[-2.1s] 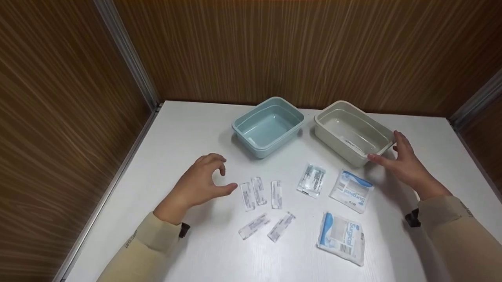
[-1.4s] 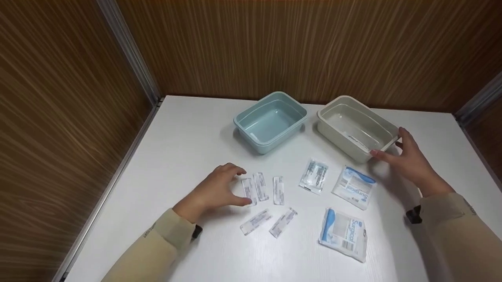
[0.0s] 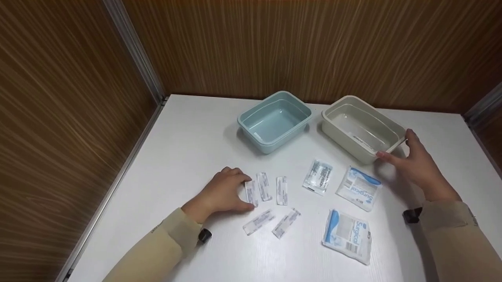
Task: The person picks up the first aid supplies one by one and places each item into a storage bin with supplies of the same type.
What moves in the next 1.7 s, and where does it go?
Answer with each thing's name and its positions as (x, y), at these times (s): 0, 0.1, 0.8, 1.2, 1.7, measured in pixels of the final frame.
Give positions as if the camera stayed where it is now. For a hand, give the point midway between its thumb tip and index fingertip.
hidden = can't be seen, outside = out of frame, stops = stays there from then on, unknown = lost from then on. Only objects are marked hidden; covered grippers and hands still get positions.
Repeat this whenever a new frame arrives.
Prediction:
white wrapped adhesive bandage: (251, 193) (251, 194) (250, 176) (251, 158) (254, 123)
left hand: (256, 192) (256, 192) (255, 176) (255, 158) (258, 123)

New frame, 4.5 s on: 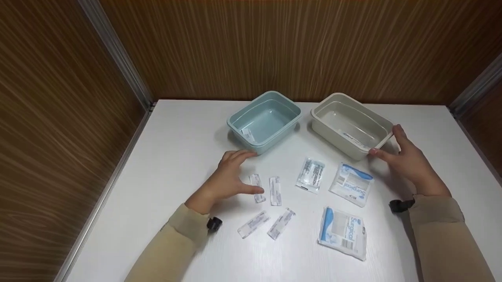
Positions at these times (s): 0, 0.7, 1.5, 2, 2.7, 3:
white wrapped adhesive bandage: (257, 188) (257, 188) (257, 187) (260, 180) (252, 147) (251, 132)
left hand: (264, 170) (265, 187) (264, 185) (266, 179) (259, 147) (257, 131)

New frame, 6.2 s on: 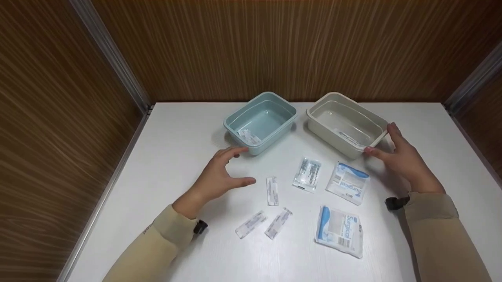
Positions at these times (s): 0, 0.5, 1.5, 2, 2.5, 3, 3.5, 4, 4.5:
white wrapped adhesive bandage: (251, 225) (251, 225) (251, 225) (251, 225) (250, 225) (251, 211) (246, 178) (245, 142) (248, 115)
left hand: (257, 162) (255, 187) (253, 218) (257, 225) (256, 226) (256, 212) (253, 178) (253, 141) (256, 115)

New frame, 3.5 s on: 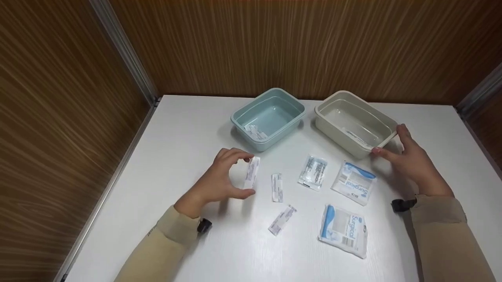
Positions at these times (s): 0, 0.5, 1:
white wrapped adhesive bandage: (252, 173) (252, 137) (256, 111)
left hand: (259, 174) (260, 137) (264, 111)

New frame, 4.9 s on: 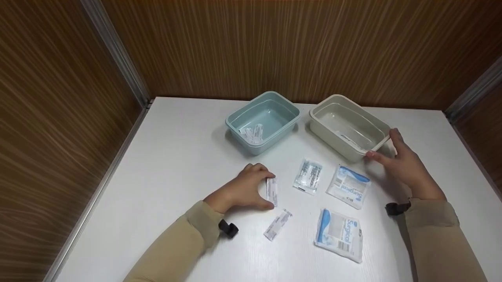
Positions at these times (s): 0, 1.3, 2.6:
white wrapped adhesive bandage: (271, 191) (279, 176) (256, 112)
left hand: (278, 189) (283, 174) (261, 110)

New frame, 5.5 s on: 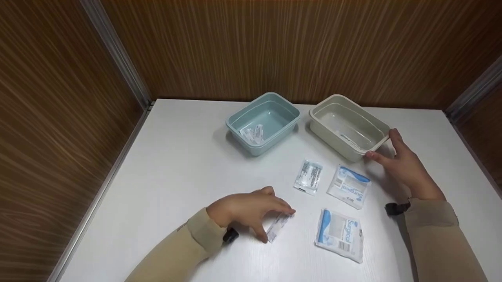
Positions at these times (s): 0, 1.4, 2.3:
white wrapped adhesive bandage: (278, 226) (281, 192) (250, 122)
left hand: (285, 226) (285, 190) (256, 120)

